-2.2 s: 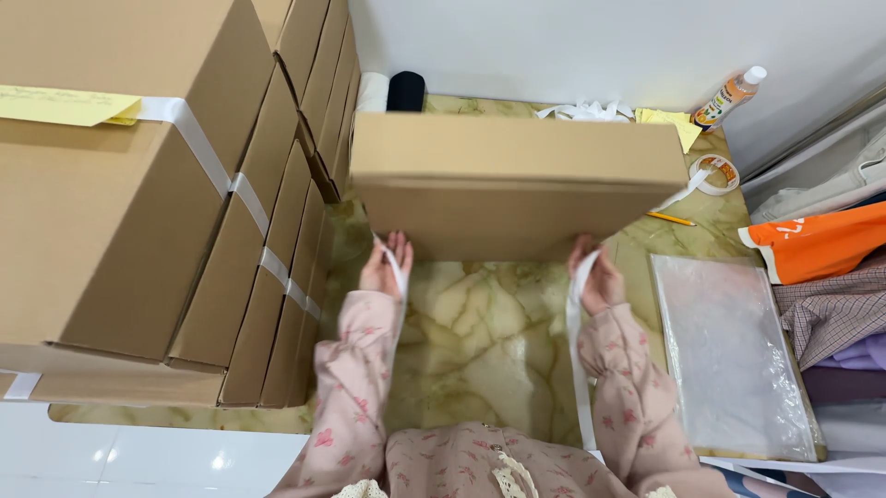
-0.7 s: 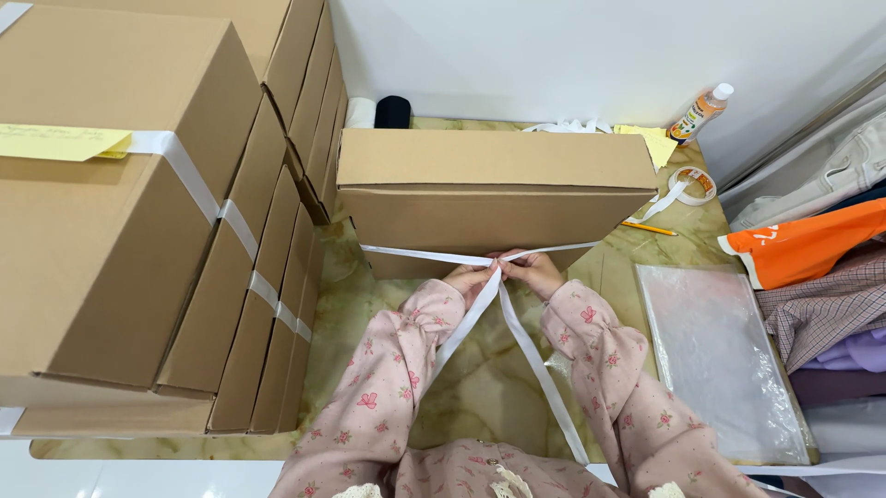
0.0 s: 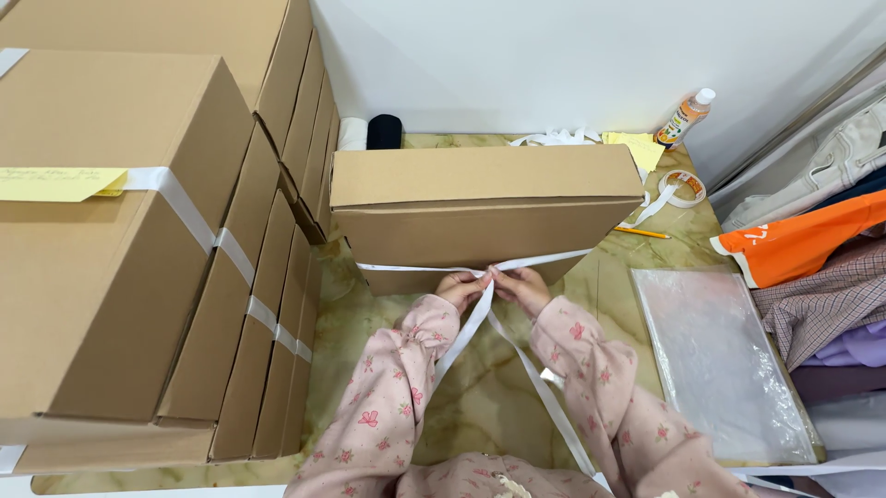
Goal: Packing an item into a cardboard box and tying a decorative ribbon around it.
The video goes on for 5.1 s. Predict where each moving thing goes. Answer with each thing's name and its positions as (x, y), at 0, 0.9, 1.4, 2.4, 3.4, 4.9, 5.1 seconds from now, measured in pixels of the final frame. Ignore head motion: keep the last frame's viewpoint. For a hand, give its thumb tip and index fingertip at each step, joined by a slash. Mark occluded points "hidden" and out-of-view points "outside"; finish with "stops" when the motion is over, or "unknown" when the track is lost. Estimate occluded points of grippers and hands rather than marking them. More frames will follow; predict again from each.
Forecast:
long white ribbon: (490, 274) (495, 262) (495, 260) (498, 255) (475, 257) (495, 257) (492, 258)
left hand: (498, 272)/(491, 279) (501, 257)/(490, 264) (498, 255)/(486, 263) (500, 254)/(489, 262) (402, 265)/(392, 272) (489, 271)/(452, 260) (483, 282)/(475, 253)
right hand: (491, 268)/(492, 266) (560, 330)/(561, 311) (615, 324)/(605, 319) (546, 311)/(546, 295) (490, 250)/(492, 254) (499, 252)/(504, 256) (496, 251)/(503, 256)

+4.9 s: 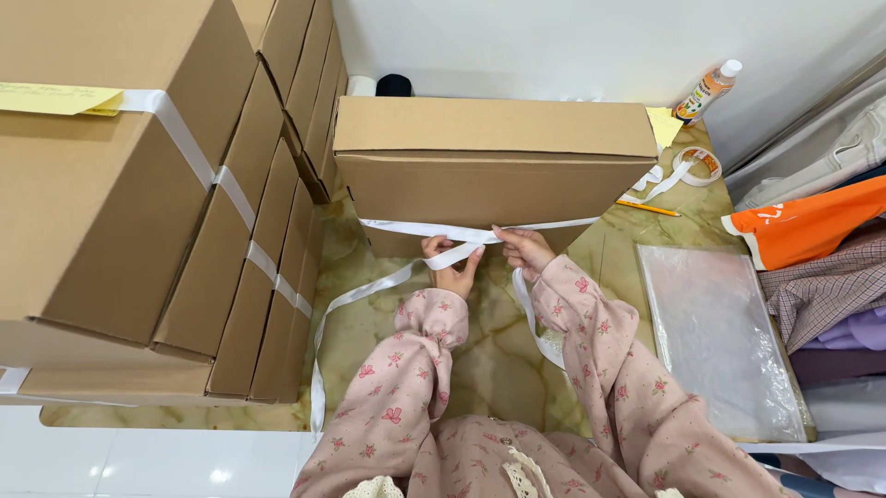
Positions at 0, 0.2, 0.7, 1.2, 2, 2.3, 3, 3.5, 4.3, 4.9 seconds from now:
long white ribbon: (487, 235) (484, 236) (475, 234) (464, 232) (471, 236) (474, 232) stops
left hand: (480, 249)/(444, 237) (474, 260)/(467, 230) (468, 235)/(466, 230) (459, 227)/(454, 227) (471, 225)/(464, 226) (473, 218)/(468, 221) (464, 217)/(462, 227) (464, 214)/(465, 220) (476, 215)/(469, 220) (492, 196)/(479, 185)
right hand: (492, 230)/(497, 235) (488, 229)/(495, 235) (481, 230)/(491, 236) (479, 235)/(480, 238) (479, 240)/(482, 242) (472, 246)/(473, 242) (478, 248)/(478, 246) (483, 256)/(490, 239) (477, 244)/(478, 241) (469, 239)/(468, 237)

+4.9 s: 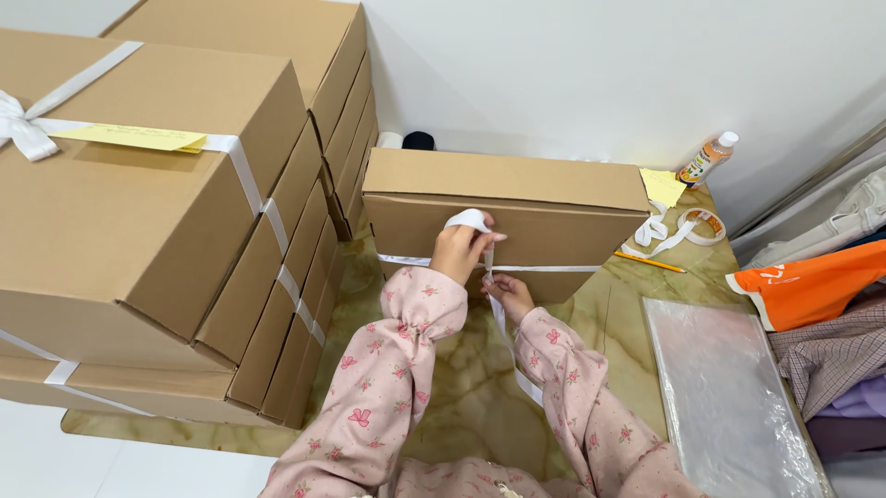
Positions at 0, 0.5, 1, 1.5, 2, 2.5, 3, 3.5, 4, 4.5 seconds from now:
left hand: (504, 236)/(493, 226) (524, 162)/(508, 155) (522, 159)/(498, 151) (520, 171)/(512, 162) (514, 170)/(521, 153) (505, 161)/(504, 150) (516, 171)/(515, 171) (512, 256)/(510, 179) (492, 218)/(479, 136) (431, 225)/(421, 152)
right hand: (482, 279)/(482, 278) (474, 287)/(478, 283) (474, 292)/(480, 294) (475, 300)/(476, 297) (476, 299)/(477, 292) (479, 299)/(480, 292) (483, 295)/(483, 289) (480, 300)/(481, 290) (511, 324)/(509, 314) (576, 308)/(568, 304)

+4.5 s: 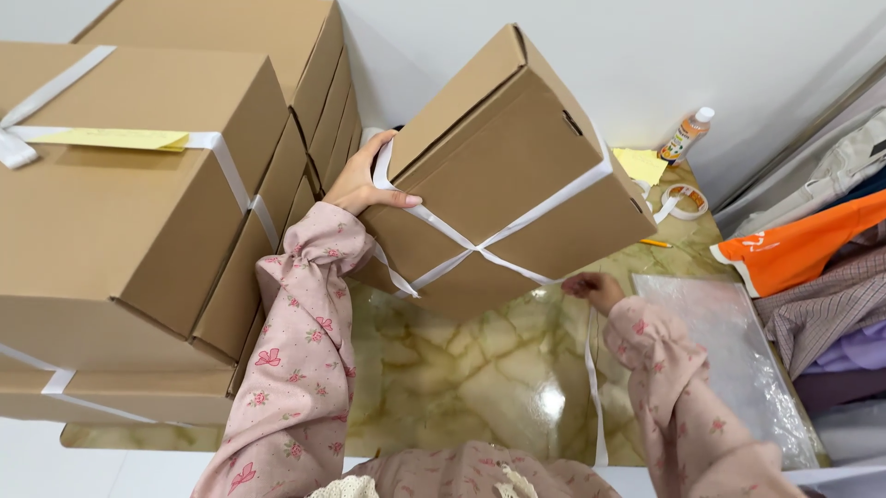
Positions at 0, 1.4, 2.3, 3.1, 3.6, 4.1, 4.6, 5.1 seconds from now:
brown cardboard box: (496, 187) (477, 292) (485, 290) (492, 297) stops
long white ribbon: (475, 249) (477, 254) (494, 279) (498, 283) stops
left hand: (420, 203)/(405, 132) (468, 346)/(490, 329) (478, 334)/(481, 320) (500, 265)/(504, 261) (479, 308)/(470, 303) (486, 302)/(484, 299) (498, 290)/(494, 289) (492, 295)/(484, 285)
right hand: (569, 284)/(561, 280) (504, 239)/(509, 235) (516, 275)/(522, 272) (498, 284)/(506, 283) (494, 290)/(503, 292) (498, 295)/(502, 298) (507, 296)/(509, 297) (508, 290)/(504, 295)

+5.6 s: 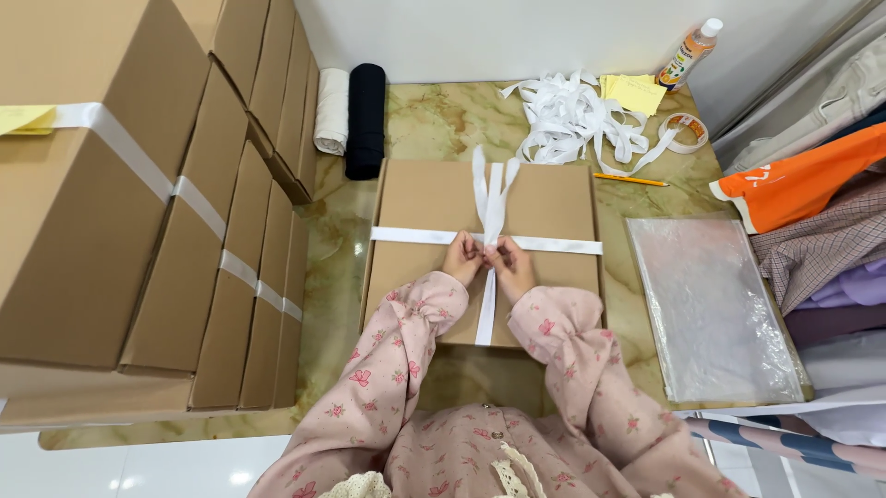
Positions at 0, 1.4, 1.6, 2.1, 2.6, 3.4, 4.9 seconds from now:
long white ribbon: (490, 241) (476, 243) (475, 239) (477, 240) (478, 237) stops
left hand: (485, 251)/(473, 244) (481, 229)/(484, 236) (483, 226)/(485, 234) (484, 228)/(484, 232) (477, 223)/(483, 228) (473, 220)/(475, 221) (459, 226)/(449, 216)
right hand: (489, 245)/(488, 249) (474, 316)/(462, 296) (500, 239)/(499, 239) (485, 230)/(464, 249) (494, 228)/(494, 244) (521, 219)/(519, 207) (495, 233)/(492, 232)

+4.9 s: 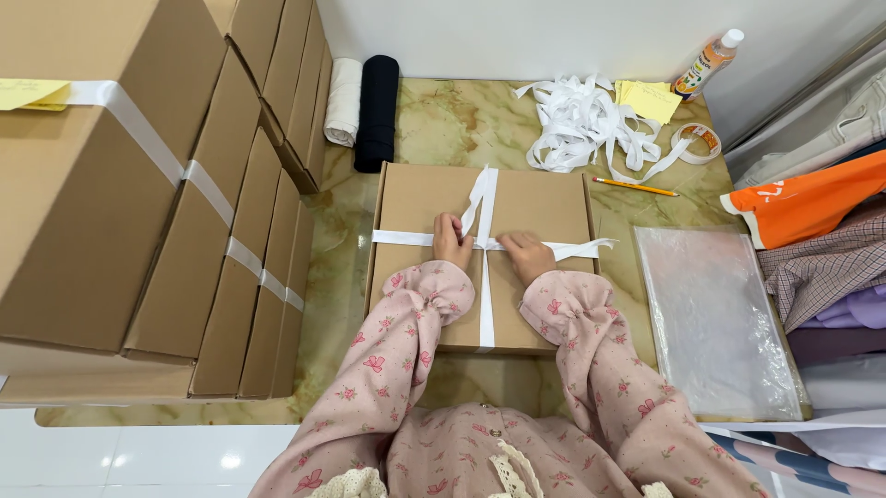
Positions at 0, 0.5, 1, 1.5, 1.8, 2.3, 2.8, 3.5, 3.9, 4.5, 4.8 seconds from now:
left hand: (465, 234)/(456, 223) (401, 224)/(391, 213) (473, 247)/(467, 235) (472, 230)/(461, 246) (477, 240)/(468, 248) (470, 241)/(464, 244) (461, 243)/(462, 272) (463, 230)/(490, 241) (491, 242)/(485, 244) (479, 236)/(483, 245) (473, 242)/(469, 255)
right hand: (503, 244)/(500, 243) (504, 249)/(481, 249) (505, 250)/(481, 247) (508, 248)/(483, 246) (507, 248)/(482, 245) (506, 257)/(485, 250) (511, 251)/(487, 252) (516, 248)/(508, 257) (515, 250)/(510, 258) (517, 246)/(505, 252) (523, 245)/(497, 235)

